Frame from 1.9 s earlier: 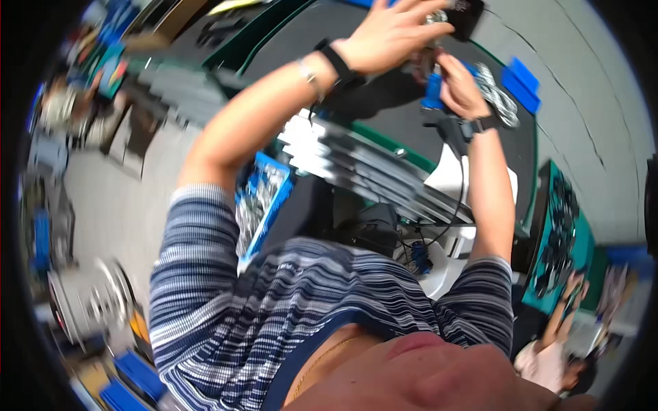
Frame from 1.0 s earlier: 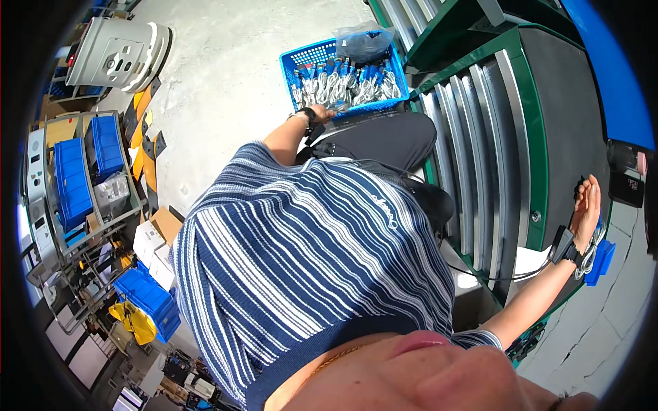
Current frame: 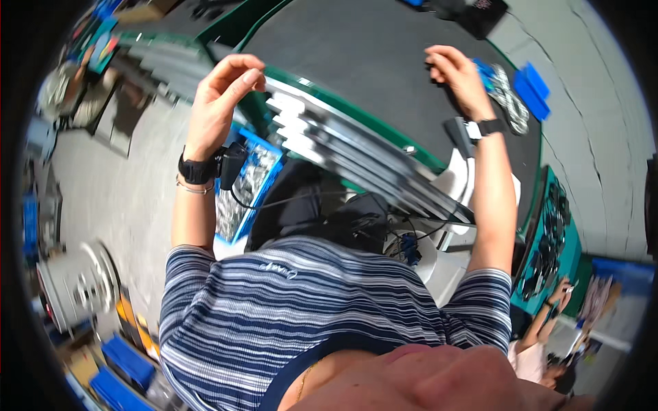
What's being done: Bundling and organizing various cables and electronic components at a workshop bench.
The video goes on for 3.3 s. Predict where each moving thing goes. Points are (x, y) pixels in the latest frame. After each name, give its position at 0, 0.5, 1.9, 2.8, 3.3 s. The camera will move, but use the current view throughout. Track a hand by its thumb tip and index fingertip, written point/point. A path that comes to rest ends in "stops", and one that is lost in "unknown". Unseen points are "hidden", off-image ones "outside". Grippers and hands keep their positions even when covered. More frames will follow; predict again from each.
bundled silver cable with blue connector: (498, 82) (501, 77) (494, 44) (490, 64) (483, 61)
left hand: (255, 78)/(264, 70) outside/(448, 0) (463, 50)/(467, 28) (474, 26)/(472, 30) (476, 39)/(468, 41)
right hand: (437, 57)/(429, 53) (502, 85)/(510, 74) (526, 56)/(510, 50) (485, 50)/(485, 46) (482, 48)/(475, 41)

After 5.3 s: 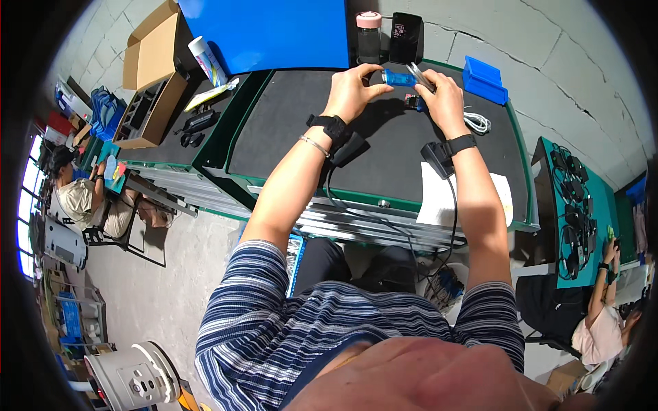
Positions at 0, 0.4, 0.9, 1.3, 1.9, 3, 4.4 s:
bundled silver cable with blue connector: (415, 77) (439, 67) (419, 67) (415, 74) (412, 79) (412, 84) (430, 67)
left hand: (391, 89)/(377, 70) (352, 54)/(352, 48) (387, 79)/(382, 59) (391, 85)/(383, 63) (386, 92)/(379, 71) (386, 99)/(378, 80) (391, 78)/(379, 50)
right hand: (417, 87)/(422, 79) (437, 75)/(443, 74) (418, 77)/(421, 77) (420, 84)/(424, 77) (416, 88)/(421, 80) (417, 92)/(421, 85) (424, 71)/(422, 69)

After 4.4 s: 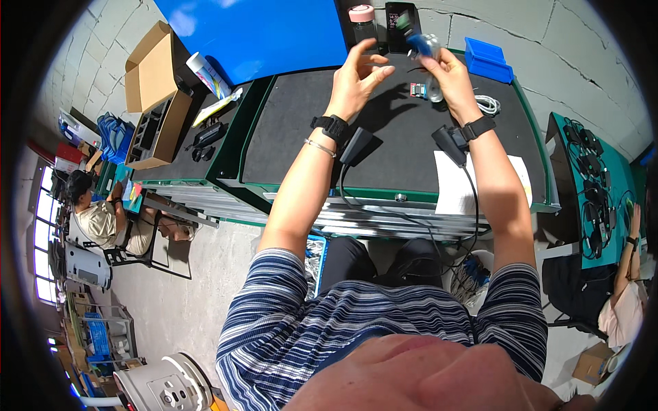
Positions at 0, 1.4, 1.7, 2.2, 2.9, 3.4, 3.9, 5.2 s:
bundled silver cable with blue connector: (428, 53) (414, 76) (414, 79) (409, 74) (409, 75) (411, 74) (413, 73) (409, 68)
left hand: (390, 69)/(375, 43) (401, 77)/(401, 91) (400, 79)/(415, 91) (400, 98)/(393, 76) (412, 104)/(403, 92) (411, 98)/(410, 97) (407, 83)/(410, 94) (396, 76)/(397, 81)
right hand: (422, 58)/(420, 57) (432, 55)/(421, 65) (433, 54)/(420, 62) (433, 51)/(418, 63) (432, 51)/(411, 51) (428, 58)/(406, 61) (426, 61)/(409, 53) (411, 68)/(403, 54)

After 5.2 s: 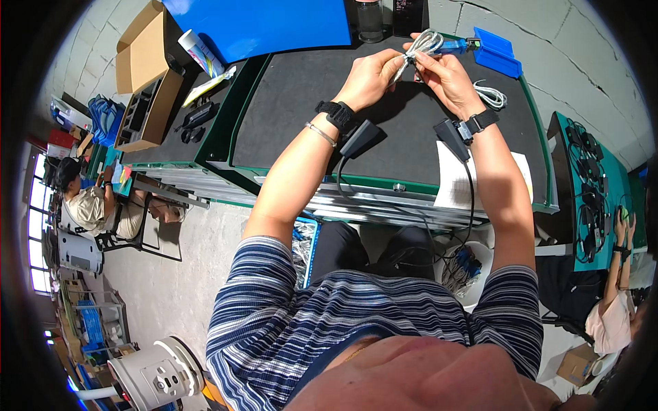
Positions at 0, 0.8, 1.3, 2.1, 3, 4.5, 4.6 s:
left hand: (403, 61)/(402, 66) (409, 64)/(408, 67) (417, 77)/(411, 78) (413, 70)/(412, 79) (409, 76)/(397, 59) (418, 88)/(409, 71) (419, 89)/(410, 72)
right hand: (420, 53)/(411, 38) (420, 55)/(409, 49) (423, 59)/(414, 55) (423, 53)/(410, 46) (421, 48)/(408, 51) (442, 41)/(425, 43) (443, 41)/(426, 42)

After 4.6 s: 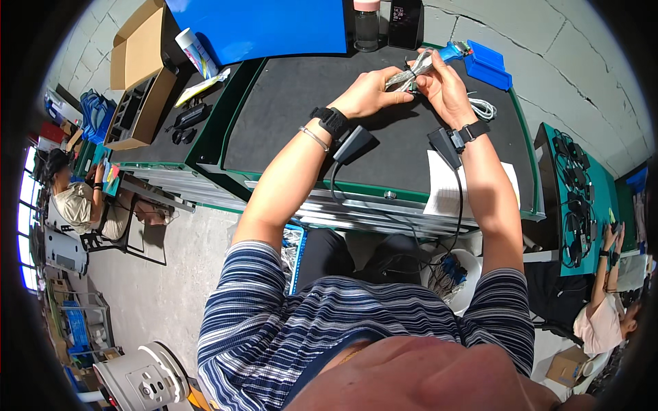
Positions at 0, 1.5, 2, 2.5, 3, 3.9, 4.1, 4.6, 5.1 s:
bundled silver cable with blue connector: (413, 73) (362, 62) (372, 68) (387, 75) (387, 83) (389, 88) (394, 87) (401, 92) (385, 79)
bundled silver cable with blue connector: (478, 107) (466, 101) (420, 73) (402, 83) (409, 84) (416, 87) (417, 87) (413, 82) (427, 90)
left hand: (412, 99)/(404, 82) (375, 50)/(372, 54) (391, 60)/(398, 61) (405, 77)/(408, 79) (406, 85)/(414, 85) (409, 104)/(431, 90) (413, 102)/(426, 93) (417, 110)/(420, 104) (404, 81)/(405, 81)
right hand: (438, 53)/(421, 53) (439, 96)/(435, 79) (445, 50)/(435, 42) (429, 55)/(419, 56) (426, 58)/(411, 62) (430, 56)/(403, 48) (433, 52)/(405, 48) (444, 51)/(410, 45) (449, 53)/(432, 51)

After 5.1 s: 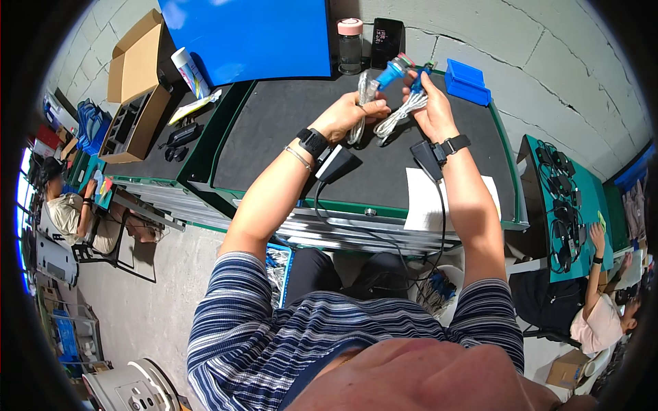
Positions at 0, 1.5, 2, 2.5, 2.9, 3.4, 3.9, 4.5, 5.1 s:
bundled silver cable with blue connector: (405, 110) (396, 116) (399, 114) (399, 108) (399, 108) (399, 106) (403, 107) (401, 110) (380, 108)
left hand: (383, 102)/(385, 103) (400, 124)/(393, 135) (401, 131)/(395, 133) (397, 127)/(390, 130) (397, 126)/(388, 130) (397, 125)/(388, 130) (398, 130)/(387, 132) (397, 139)/(383, 130) (383, 108)/(400, 112)
right hand: (426, 73)/(410, 72) (427, 71)/(409, 79) (455, 73)/(438, 74) (438, 65)/(411, 61) (437, 67)/(410, 62) (434, 67)/(410, 65) (442, 67)/(414, 68) (436, 69)/(417, 69) (414, 72)/(389, 70)

